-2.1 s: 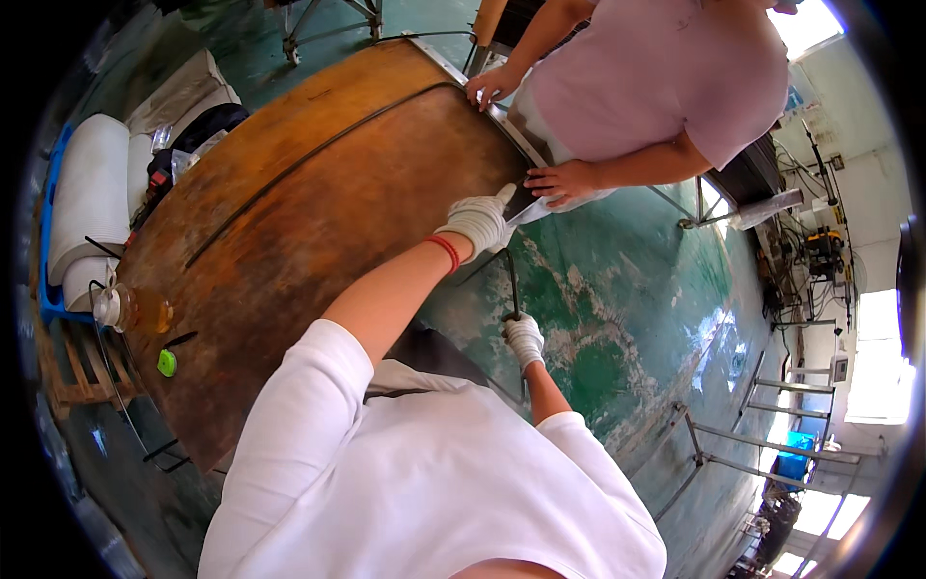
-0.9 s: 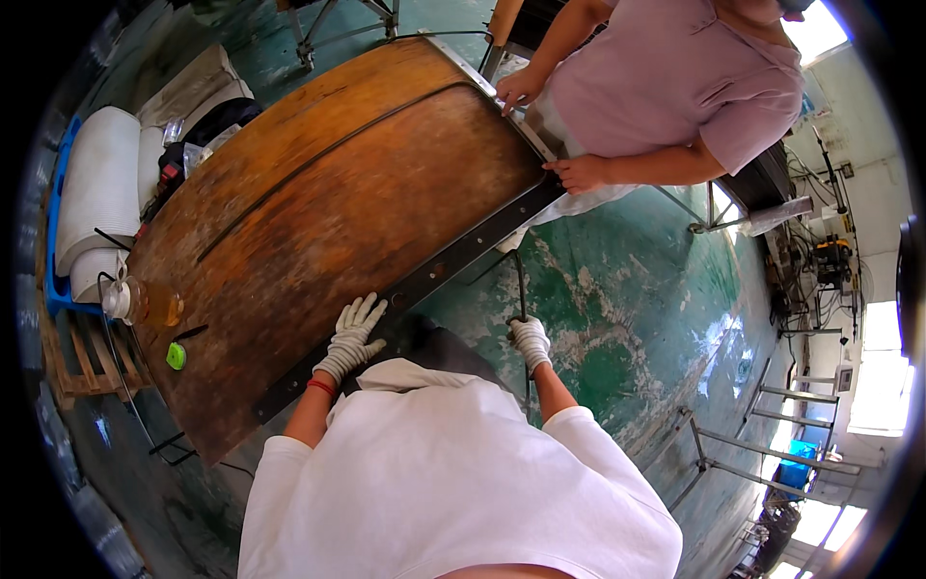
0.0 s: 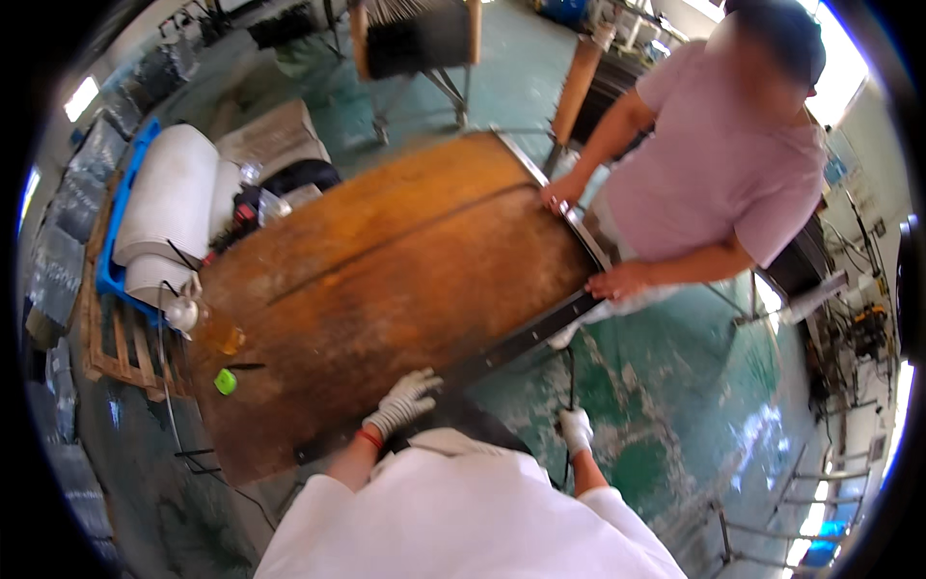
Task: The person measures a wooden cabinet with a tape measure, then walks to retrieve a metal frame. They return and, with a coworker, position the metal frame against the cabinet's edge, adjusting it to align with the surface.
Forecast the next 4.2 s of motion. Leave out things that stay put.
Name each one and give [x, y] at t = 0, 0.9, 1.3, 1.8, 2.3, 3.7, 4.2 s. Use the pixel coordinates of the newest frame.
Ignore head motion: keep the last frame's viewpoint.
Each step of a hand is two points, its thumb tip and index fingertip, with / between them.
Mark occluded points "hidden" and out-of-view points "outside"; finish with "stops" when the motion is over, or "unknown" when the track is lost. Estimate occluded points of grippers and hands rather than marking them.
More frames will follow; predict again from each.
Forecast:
black U-shaped metal frame: [572, 391] [576, 393] [575, 392] [575, 392] [577, 392] hidden [544, 79]
left hand: [431, 406]/[438, 381] [430, 396]/[434, 372] [416, 389]/[420, 374] [418, 417]/[432, 411] [424, 412]/[440, 405] [531, 383]/[554, 357] [480, 290]/[508, 285]

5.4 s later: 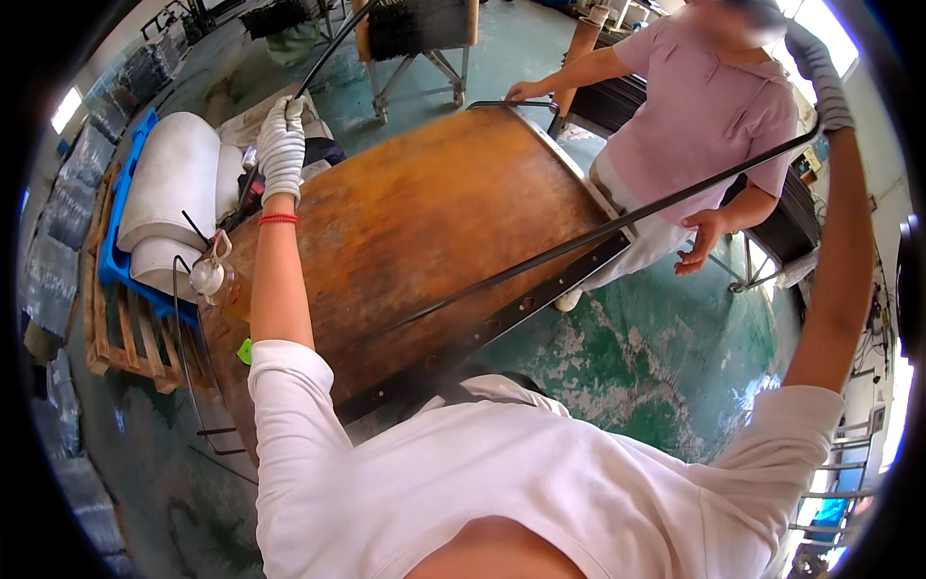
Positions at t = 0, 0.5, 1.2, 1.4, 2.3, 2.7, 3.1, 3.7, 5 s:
black U-shaped metal frame: [694, 188] [649, 84] [619, 142] [586, 158] [588, 199] [586, 199] [588, 196] [571, 191] [583, 183]
left hand: [297, 101]/[294, 100] [309, 179]/[301, 176] [420, 327]/[415, 317] [427, 333]/[421, 321] [409, 363]/[403, 346] [419, 359]/[415, 353] [477, 316]/[463, 314] [442, 318]/[430, 322] [371, 362]/[370, 365]
right hand: [748, 35]/[743, 41] [658, 103]/[652, 109] [630, 165]/[629, 170] [611, 179]/[608, 176] [571, 421]/[567, 422] [567, 393]/[561, 394] [567, 405]/[562, 405] stops

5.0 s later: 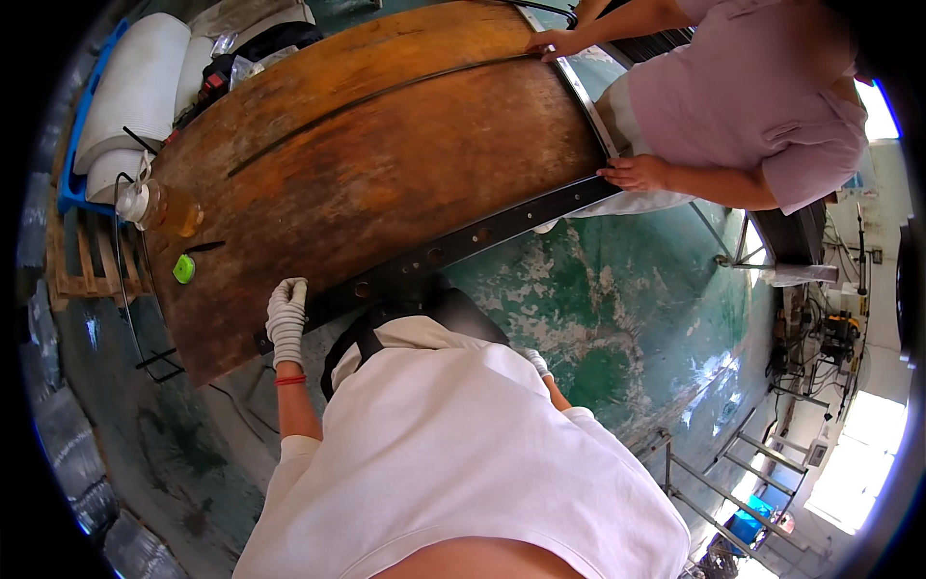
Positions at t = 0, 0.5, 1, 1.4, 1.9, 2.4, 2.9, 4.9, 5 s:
black U-shaped metal frame: [582, 110] [593, 82] [593, 82] [569, 107] [573, 110] stops
left hand: [301, 281]/[302, 283] [295, 272]/[292, 267] [330, 307]/[344, 297] [344, 289]/[338, 262] [350, 288]/[351, 261] [329, 324]/[342, 315] [330, 327]/[335, 321] [346, 368]/[344, 356] [332, 382]/[331, 369]
right hand: [511, 347]/[505, 349] [477, 266]/[471, 248] [452, 274]/[446, 259] [475, 285]/[471, 271] [464, 254]/[452, 219] [473, 279]/[458, 274] [464, 289]/[458, 279] [429, 340]/[424, 328] [419, 359]/[415, 346]

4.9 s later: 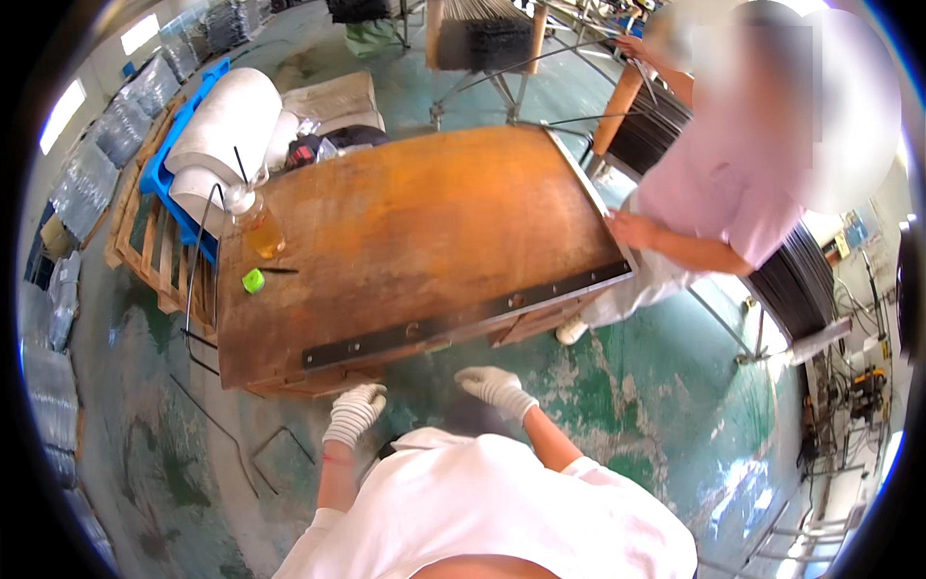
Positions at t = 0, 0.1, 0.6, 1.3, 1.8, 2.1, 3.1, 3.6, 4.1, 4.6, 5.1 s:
left hand: [381, 399]/[381, 391] [365, 411]/[365, 401] [347, 431]/[347, 418] [352, 434]/[347, 418] [360, 441]/[358, 427] [359, 443]/[358, 429] [322, 347]/[298, 331] [346, 326]/[330, 306] [345, 332]/[333, 311] [334, 335]/[320, 313] [450, 278]/[476, 282]
right hand: [462, 384]/[458, 378] [451, 400]/[448, 392] [429, 437]/[430, 425] [432, 433]/[432, 403] [436, 441]/[435, 427] [441, 436]/[436, 421] [471, 353]/[486, 333] [450, 300]/[459, 277] [442, 301]/[448, 273] [440, 296]/[449, 272] [553, 282]/[518, 274]

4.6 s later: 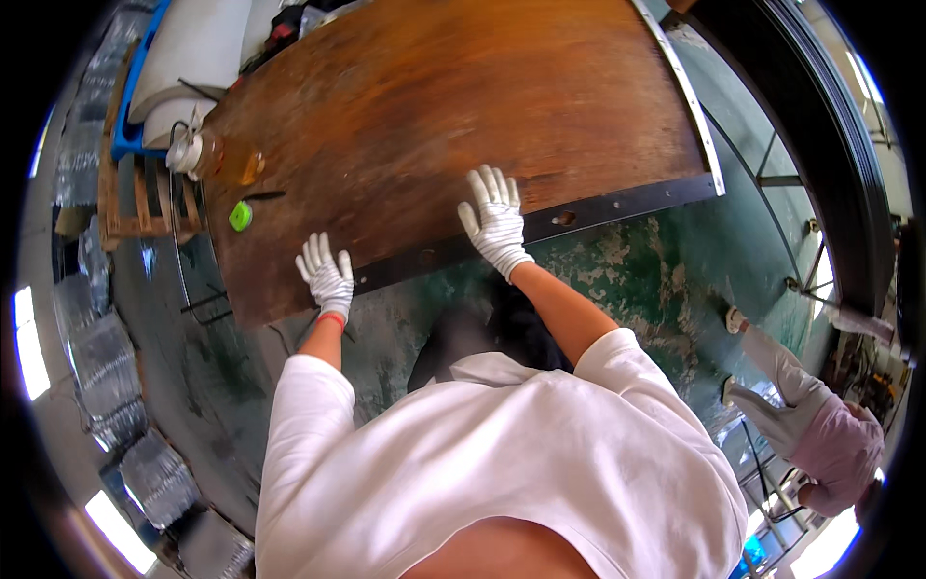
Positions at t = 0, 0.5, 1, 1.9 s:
left hand: [343, 254]/[322, 233] [471, 209]/[510, 206] [634, 291]/[651, 274] [533, 320]/[556, 312]
right hand: [465, 206]/[476, 173] [620, 210]/[572, 187] [650, 226]/[630, 211] [675, 327]/[671, 293]

